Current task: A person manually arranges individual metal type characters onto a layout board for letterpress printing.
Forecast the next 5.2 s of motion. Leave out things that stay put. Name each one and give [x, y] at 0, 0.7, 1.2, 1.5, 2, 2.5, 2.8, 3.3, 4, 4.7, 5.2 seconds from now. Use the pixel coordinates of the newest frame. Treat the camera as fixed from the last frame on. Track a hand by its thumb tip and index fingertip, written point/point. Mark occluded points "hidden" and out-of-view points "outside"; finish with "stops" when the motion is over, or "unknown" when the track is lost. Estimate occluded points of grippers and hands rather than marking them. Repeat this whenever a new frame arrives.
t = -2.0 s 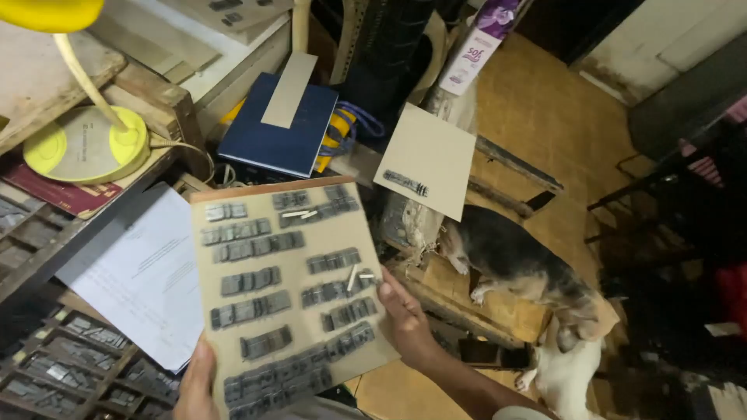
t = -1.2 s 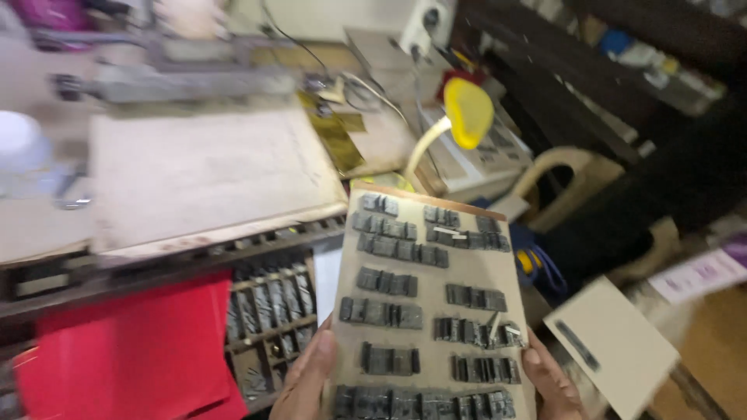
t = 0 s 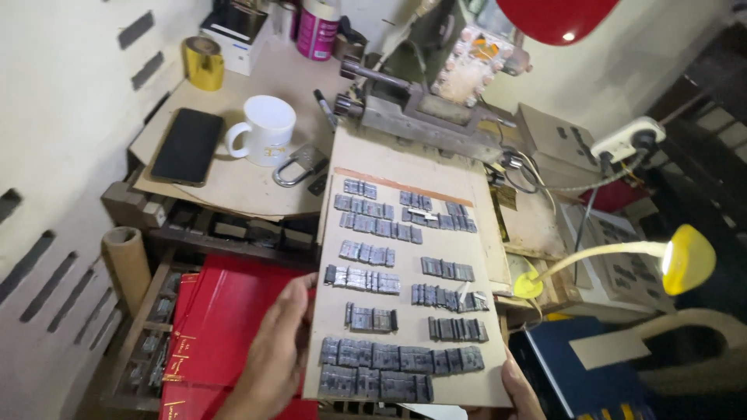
large cardboard tray of metal type: [405, 292] [401, 259] [402, 257] [406, 252] [401, 251] [399, 253] [398, 250] [394, 251] [376, 229] [359, 211] [349, 193]
metal padlock: [300, 167] [302, 185] [302, 198] [302, 198] [301, 199] [284, 193] [274, 138] [277, 143] [288, 159] [288, 159] hidden
white mug: [266, 131] [266, 131] [266, 131] [271, 144] [272, 156] [272, 156] [272, 156] [291, 163] [281, 183] [281, 183] hidden
short row of metal type: [447, 270] [441, 244] [439, 247] [439, 243] [435, 239] [432, 239] [433, 239] [429, 241] [416, 221] [398, 202] [388, 189]
short row of metal type: [368, 253] [363, 225] [364, 228] [363, 225] [359, 225] [357, 225] [357, 225] [352, 225] [341, 202] [322, 181] [314, 168]
long row of metal type: [381, 228] [377, 203] [377, 206] [377, 204] [372, 202] [371, 202] [370, 202] [366, 203] [358, 182] [339, 164] [330, 152]
left hand: [295, 281]/[323, 272] [294, 215]/[296, 204] [268, 155]/[222, 116] [258, 145]/[244, 124] [292, 215]/[282, 218] [289, 224]/[275, 217] [287, 162]/[266, 153] [290, 172]/[263, 146] [257, 264]/[284, 244] [246, 261]/[269, 239] [226, 246]/[263, 227]
right hand: [508, 353]/[479, 331] [508, 337]/[473, 332] [503, 348]/[468, 349] [503, 341]/[475, 340] [501, 338]/[471, 327] [496, 334]/[464, 333] [496, 338]/[465, 328] [493, 345]/[465, 329] [471, 325]/[448, 309] [450, 301]/[432, 320] [439, 285]/[412, 298]

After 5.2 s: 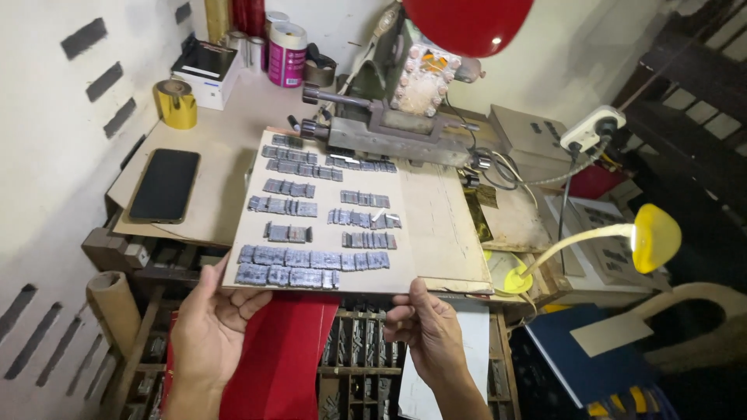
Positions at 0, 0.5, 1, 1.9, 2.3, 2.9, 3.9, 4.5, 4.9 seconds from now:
small plain cardboard layout board: hidden outside outside outside [583, 324] [480, 228] [497, 217] stops
dark row of metal type: hidden outside outside outside [543, 380] [462, 275] [457, 236] [437, 176] [444, 176]
short row of metal type: [364, 199] hidden hidden hidden [373, 188] stops
left hand: [206, 271]/[243, 249] [457, 355]/[461, 351] outside outside/[635, 404] [503, 388]/[486, 322] [426, 305]/[426, 265] [432, 240]/[427, 242] [409, 182]/[409, 185] [405, 187]/[412, 186]
right hand: [419, 287]/[396, 303] outside outside outside [613, 373]/[593, 342] [532, 257]/[514, 237] [466, 248]/[458, 234] [446, 181]/[437, 172] [474, 185]/[465, 167]

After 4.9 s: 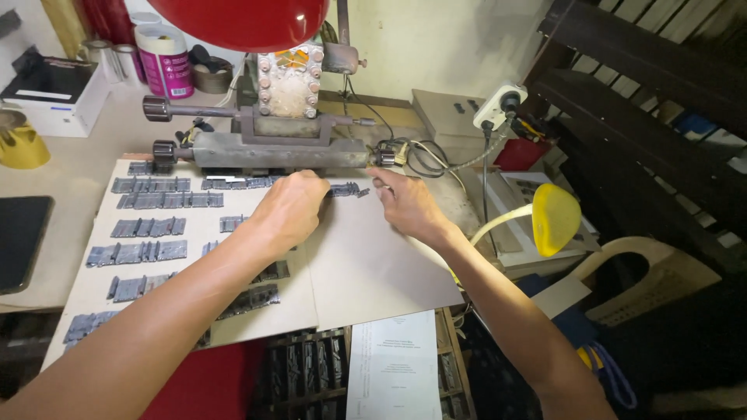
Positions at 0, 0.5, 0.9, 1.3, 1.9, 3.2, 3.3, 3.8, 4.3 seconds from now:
small plain cardboard layout board: [376, 251] [376, 251] [376, 251] [376, 251] [376, 251] [374, 237] stops
dark row of metal type: [344, 189] [344, 190] [345, 189] [346, 189] [343, 189] [329, 176] stops
right hand: [379, 192]/[368, 174] [361, 198]/[362, 182] [365, 190]/[361, 177] [361, 197]/[361, 181] [361, 189]/[356, 183] [420, 219]/[422, 205] [419, 216]/[420, 203] [419, 214]/[421, 202] [261, 205]/[245, 202]

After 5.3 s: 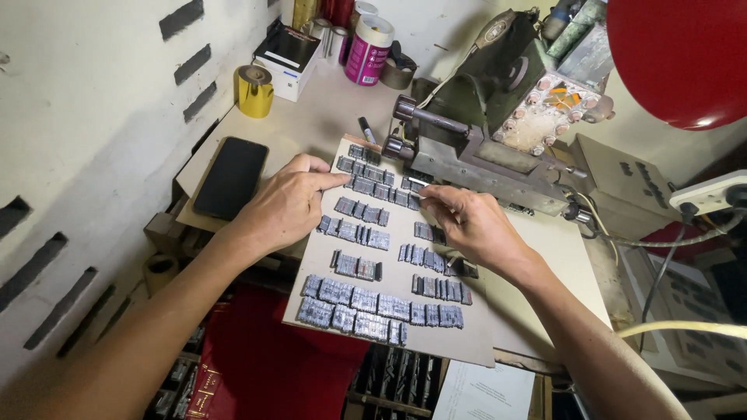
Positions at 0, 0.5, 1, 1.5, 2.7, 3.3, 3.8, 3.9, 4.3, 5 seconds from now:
short row of metal type: [432, 233] [432, 233] [432, 233] [432, 233] [432, 233] [432, 233] [463, 243] [473, 246] [520, 265] [581, 304]
left hand: [312, 193]/[347, 185] [312, 189]/[345, 181] [309, 189]/[339, 188] [301, 202]/[333, 209] [319, 209]/[340, 200] [389, 223]/[386, 236] [416, 237]/[416, 248] [430, 239]/[429, 249] [481, 256]/[475, 264] [539, 293]/[522, 304]
right hand: [432, 208]/[420, 193] [433, 208]/[420, 198] [432, 208]/[420, 200] [404, 219]/[389, 213] [444, 214]/[431, 203] [483, 243]/[473, 234] [500, 253]/[486, 242] [510, 256]/[497, 247] [557, 277]/[545, 266] [618, 315]/[606, 302]

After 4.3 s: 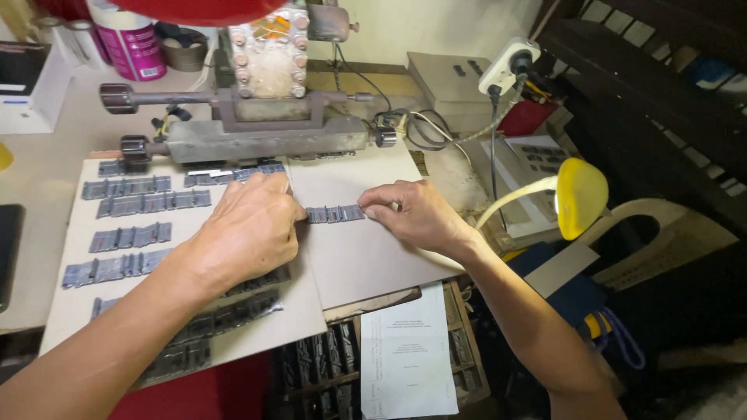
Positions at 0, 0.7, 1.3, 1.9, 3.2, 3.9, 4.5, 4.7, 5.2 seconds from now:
small plain cardboard layout board: [368, 228] [368, 228] [368, 228] [372, 223] [347, 226] stops
short row of metal type: [334, 213] [398, 226] [408, 247] [405, 246] [380, 249] stops
short row of metal type: [131, 237] [131, 237] [131, 237] [131, 237] [131, 237] [105, 234] [174, 223] [205, 218] [272, 215]
left hand: [284, 225]/[294, 232] [354, 234]/[353, 249] [365, 280]/[365, 278] [290, 342]/[309, 304] [229, 360]/[238, 317] [12, 261]/[64, 253] [102, 244]/[132, 247] [143, 239]/[160, 244] [214, 232]/[225, 239]
right hand: [370, 211]/[356, 205] [434, 220]/[422, 213] [446, 239]/[436, 229] [422, 199]/[423, 180] [407, 181]/[413, 155] [144, 236]/[106, 214] [208, 219]/[180, 206] [239, 214]/[208, 200] [306, 210]/[278, 196]

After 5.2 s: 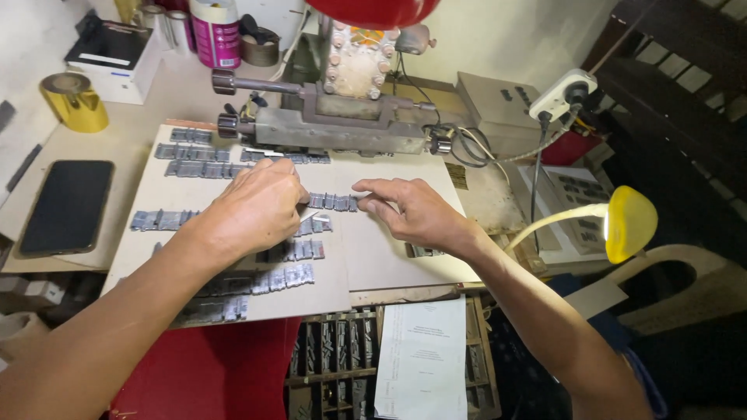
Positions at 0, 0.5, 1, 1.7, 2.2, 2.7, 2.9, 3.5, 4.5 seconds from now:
short row of metal type: [333, 202] [372, 216] [373, 217] [378, 246] [377, 252] stops
long row of metal type: [208, 170] [208, 170] [208, 170] [208, 170] [208, 170] [208, 170] [208, 170] [211, 169] [303, 198]
left hand: [285, 208]/[290, 216] [328, 221]/[331, 233] [355, 225]/[358, 209] [353, 252]/[361, 235] [361, 264]/[371, 236] [117, 170]/[146, 171] [131, 183]/[162, 184] [129, 179]/[162, 178] [229, 204]/[258, 203]
right hand: [371, 200]/[347, 184] [409, 210]/[389, 197] [395, 213]/[376, 190] [400, 246]/[377, 227] [407, 243]/[387, 219] [336, 203]/[312, 183] [288, 186]/[264, 168] [273, 181]/[254, 166] [361, 198]/[339, 193]

